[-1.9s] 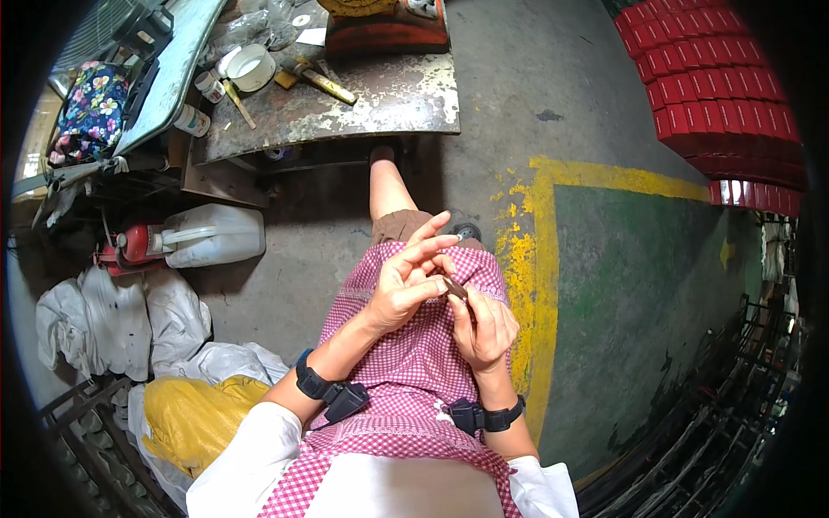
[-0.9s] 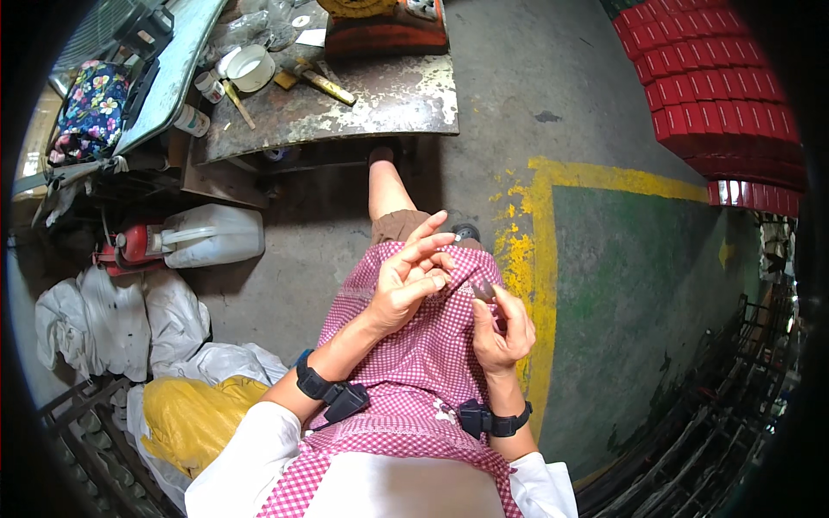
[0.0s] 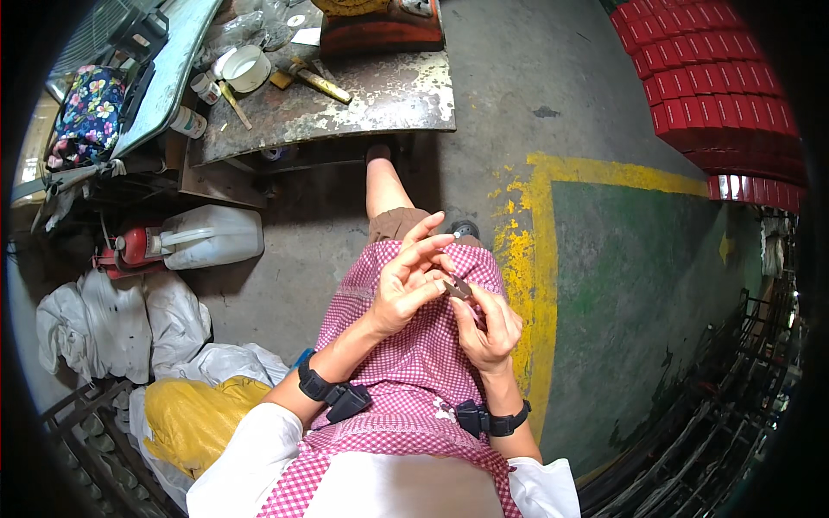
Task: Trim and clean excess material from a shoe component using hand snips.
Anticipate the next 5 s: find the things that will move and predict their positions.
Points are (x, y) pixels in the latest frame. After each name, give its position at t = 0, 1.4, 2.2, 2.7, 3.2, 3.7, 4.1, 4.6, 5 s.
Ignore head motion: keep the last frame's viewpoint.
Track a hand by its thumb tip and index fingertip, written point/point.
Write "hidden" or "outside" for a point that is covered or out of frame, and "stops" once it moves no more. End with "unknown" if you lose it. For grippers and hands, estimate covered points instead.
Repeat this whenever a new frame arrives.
small dark metal hand snips: (460, 290) (461, 288) (461, 287) (460, 287) (461, 288) (463, 287) (493, 290) (451, 296) (454, 294)
right hand: (460, 298)/(474, 285) (464, 296)/(476, 287) (463, 295)/(477, 284) (462, 295)/(475, 285) (463, 295)/(476, 285) (465, 293)/(476, 286) (487, 298)/(503, 285) (452, 306)/(466, 292) (454, 303)/(469, 289)

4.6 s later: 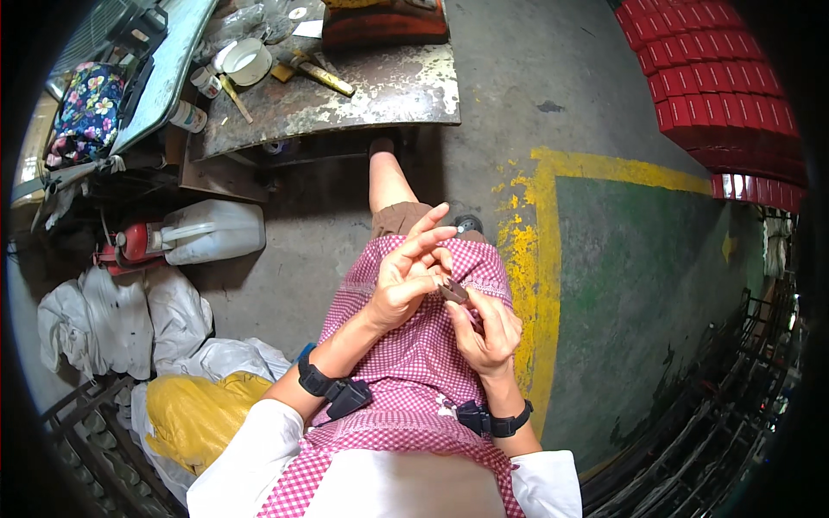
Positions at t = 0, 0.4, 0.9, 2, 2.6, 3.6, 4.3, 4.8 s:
small dark metal hand snips: (455, 293) (458, 290) (462, 287) (463, 285) (465, 284) (466, 284) (479, 285) (462, 298)
right hand: (455, 302)/(470, 288) (458, 299)/(473, 286) (462, 296)/(477, 285) (466, 293)/(479, 284) (468, 291)/(481, 284) (467, 291)/(482, 283) (477, 291)/(490, 284) (457, 309)/(476, 293)

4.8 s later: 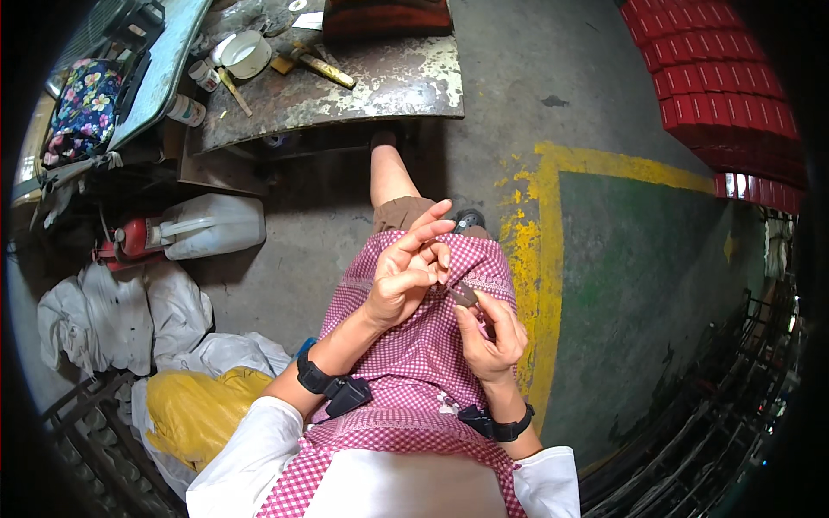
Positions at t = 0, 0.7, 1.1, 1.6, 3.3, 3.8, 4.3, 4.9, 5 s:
small dark metal hand snips: (465, 297) (466, 293) (469, 289) (472, 287) (471, 284) (472, 284) (497, 286) (470, 294) (469, 294)
left hand: (434, 278)/(451, 223) (447, 277)/(454, 236) (452, 281)/(458, 240) (453, 280)/(459, 240) (456, 276)/(466, 238) (456, 275)/(466, 237) (453, 275)/(459, 234) (440, 277)/(452, 229) (441, 278)/(452, 229)
right hand: (460, 307)/(479, 291) (460, 304)/(482, 290) (466, 299)/(485, 286) (469, 296)/(486, 284) (473, 292)/(486, 285) (474, 291)/(486, 285) (490, 292)/(502, 284) (464, 302)/(483, 289) (463, 302)/(482, 290)

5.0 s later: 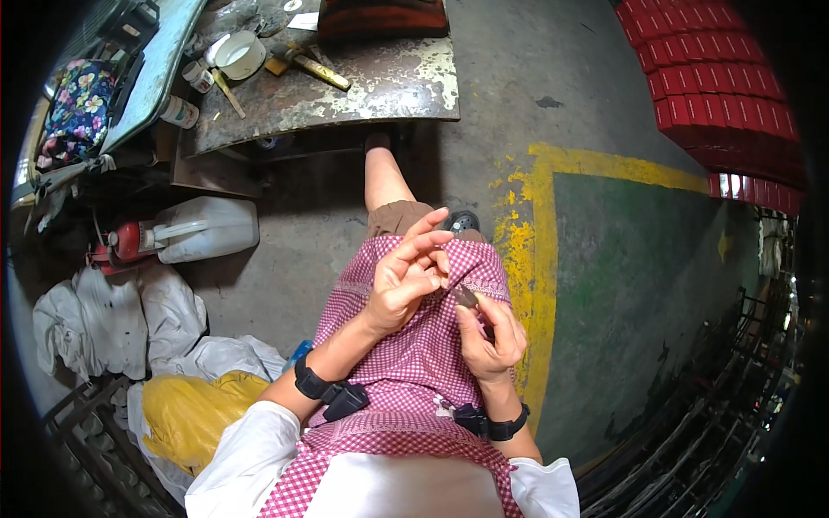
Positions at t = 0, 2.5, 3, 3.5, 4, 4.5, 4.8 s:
small dark metal hand snips: (466, 298) (467, 286) (467, 284) (467, 284) (468, 284) (500, 291) (480, 289)
left hand: (438, 282)/(449, 234) (455, 277)/(461, 241) (456, 276)/(462, 241) (456, 275)/(462, 242) (456, 275)/(462, 241) (427, 275)/(437, 220) (415, 273)/(429, 216)
right hand: (460, 307)/(479, 294) (471, 294)/(484, 287) (471, 294)/(484, 286) (472, 294)/(484, 286) (472, 293)/(483, 287) (492, 297)/(506, 288) (475, 298)/(488, 286)

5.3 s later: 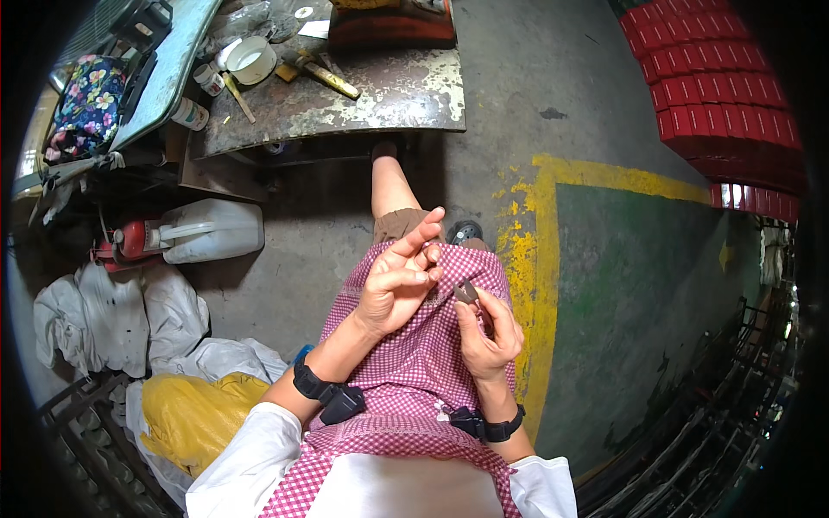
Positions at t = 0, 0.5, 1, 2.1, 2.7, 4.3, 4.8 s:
small dark metal hand snips: (466, 294) (465, 291) (456, 281) (462, 276) stops
left hand: (425, 282)/(437, 225) (440, 284)/(445, 232) (444, 282)/(448, 231) stops
right hand: (459, 303)/(477, 289) (455, 301)/(476, 284) (449, 295)/(469, 276) (455, 288)/(472, 272) stops

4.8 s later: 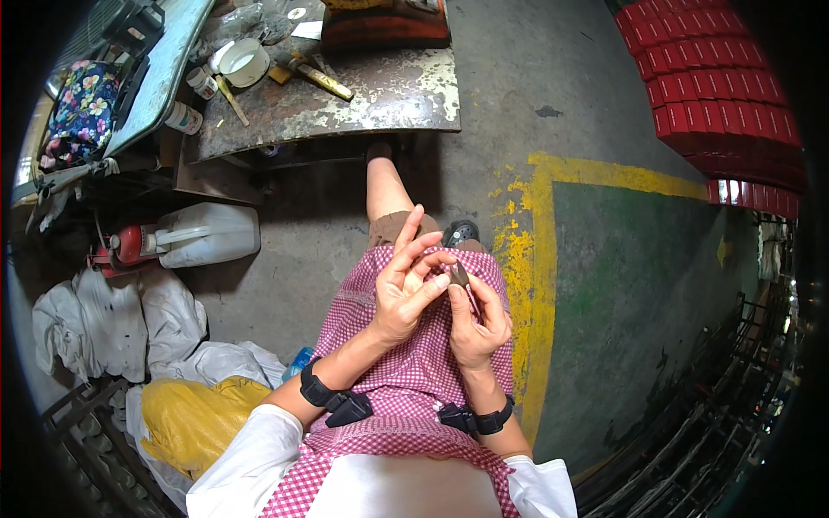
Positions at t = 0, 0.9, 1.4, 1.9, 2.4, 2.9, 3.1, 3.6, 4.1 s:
small dark metal hand snips: (459, 275) (460, 275) (462, 278) (457, 293) stops

